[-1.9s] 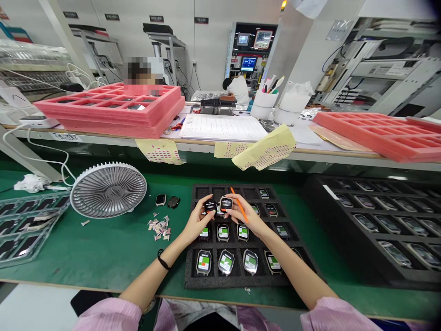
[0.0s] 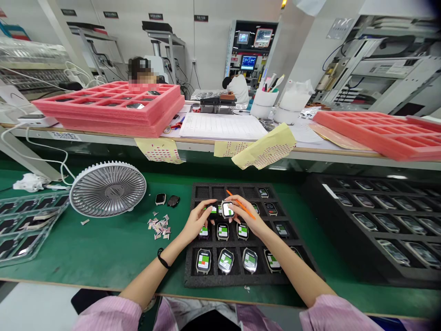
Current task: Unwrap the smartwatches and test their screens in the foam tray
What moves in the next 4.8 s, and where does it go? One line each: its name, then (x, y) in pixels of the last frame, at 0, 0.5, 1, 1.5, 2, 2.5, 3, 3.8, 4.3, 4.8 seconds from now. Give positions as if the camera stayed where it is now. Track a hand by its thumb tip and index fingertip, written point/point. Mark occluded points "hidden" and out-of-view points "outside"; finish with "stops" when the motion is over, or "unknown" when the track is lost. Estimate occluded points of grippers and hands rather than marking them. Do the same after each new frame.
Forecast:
silver smartwatch: (227, 209) (228, 210) (225, 205) (230, 210) (227, 207) (233, 209) (231, 205) (224, 210) (219, 216) (221, 216)
orange stick tool: (240, 205) (241, 205) (238, 204) (241, 205) (240, 205) (244, 204) (243, 203) (234, 210) (233, 214) (234, 214)
left hand: (213, 208)/(216, 201) (212, 207)/(217, 204) (216, 211)/(213, 196) (213, 207)/(216, 206) (217, 213)/(215, 199) (214, 208)/(214, 207) (217, 211)/(216, 195) (217, 220)/(222, 204) stops
right hand: (228, 205)/(226, 202) (229, 203)/(225, 203) (226, 211)/(225, 199) (228, 204)/(227, 204) (225, 214)/(226, 201) (228, 205)/(229, 203) (229, 206)/(229, 200) (222, 209)/(217, 203) (221, 217)/(213, 207) (221, 219)/(216, 209)

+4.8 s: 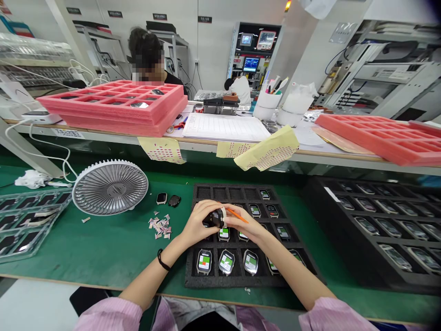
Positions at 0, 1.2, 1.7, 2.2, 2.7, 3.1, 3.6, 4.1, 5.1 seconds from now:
dark-cased smartwatch: (215, 218) (215, 214) (214, 215) (214, 215) (217, 215) (215, 214) (214, 209) (217, 197) (219, 190)
silver smartwatch: (223, 217) (221, 213) (222, 214) (221, 214) (225, 213) (224, 213) (227, 209) (234, 193) (235, 190)
orange stick tool: (236, 215) (255, 217) (255, 217) (251, 219) (240, 214) (242, 210) (245, 207) (246, 193) (276, 187)
left hand: (219, 224)/(224, 208) (219, 223)/(221, 205) (218, 222)/(221, 205) (219, 222)/(222, 205) (220, 223)/(223, 207) (224, 223)/(222, 203) (218, 216)/(214, 201) (217, 205)/(218, 191) (206, 205)/(203, 206)
right hand: (223, 220)/(218, 209) (251, 204)/(235, 221) (248, 204)/(234, 223) (246, 205)/(232, 225) (218, 219)/(231, 215) (225, 214)/(236, 212) (230, 206)/(239, 209) (233, 192)/(242, 194) (270, 187)/(268, 189)

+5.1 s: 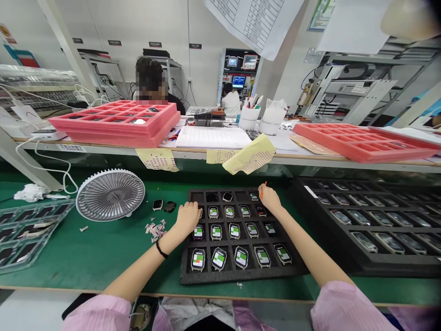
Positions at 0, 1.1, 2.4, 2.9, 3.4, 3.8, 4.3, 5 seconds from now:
silver smartwatch: (254, 196) (245, 192) (221, 203) (237, 192) (235, 191) (224, 197) (223, 201) (223, 201)
orange stick tool: (263, 189) (258, 189) hidden hidden hidden hidden (229, 197) hidden
left hand: (200, 209)/(197, 210) (205, 210)/(205, 198) (204, 206)/(204, 201) stops
right hand: (258, 190)/(257, 192) (247, 187)/(243, 188) (222, 204)/(220, 198) (242, 187)/(237, 189) (239, 188)/(237, 189) (227, 197)/(226, 192) (224, 200)/(223, 196) (225, 198)/(224, 196)

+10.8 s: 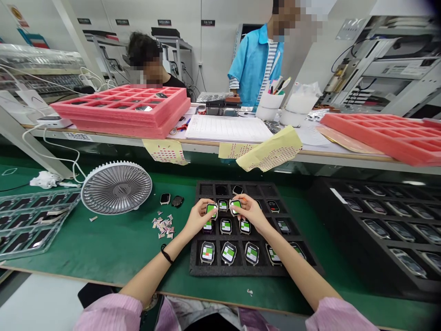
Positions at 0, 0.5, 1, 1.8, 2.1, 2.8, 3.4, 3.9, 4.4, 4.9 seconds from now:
silver smartwatch: (212, 211) (215, 207) (213, 206) (216, 213) (216, 216) (217, 219) (215, 217) (217, 219) (216, 214) (215, 216)
silver smartwatch: (236, 207) (237, 207) (236, 204) (225, 211) (222, 214) (222, 217) (220, 215) (222, 217) (221, 213) (221, 214)
orange stick tool: hidden hidden hidden (235, 197) (232, 199) (226, 202) (248, 193) (264, 187) (253, 215) (251, 217)
left hand: (218, 209)/(214, 205) (218, 209)/(215, 200) (219, 211)/(214, 199) (215, 216)/(222, 205) (221, 222)/(223, 207) (221, 223)/(225, 207) (219, 221)/(221, 205) stops
right hand: (230, 206)/(234, 201) (234, 201)/(236, 201) (235, 199)/(236, 199) (222, 215)/(218, 203) (223, 217)/(218, 205) (222, 224)/(218, 210) (243, 188)/(236, 185) (255, 180)/(250, 184) (250, 204)/(238, 219) (247, 206)/(235, 222)

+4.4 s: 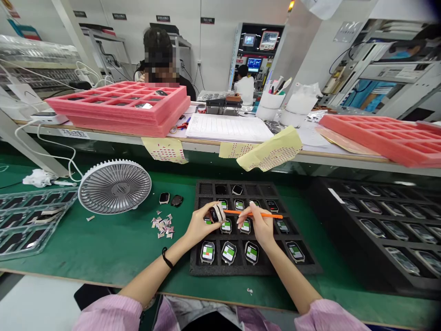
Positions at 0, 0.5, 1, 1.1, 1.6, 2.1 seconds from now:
orange stick tool: (254, 214) (252, 216) (251, 218) (251, 219) (238, 215) (242, 216)
right hand: (251, 204)/(239, 218) (248, 206)/(235, 222) (245, 207)/(232, 225) (243, 207)/(232, 225) (221, 218)/(235, 222) (227, 215)/(241, 221)

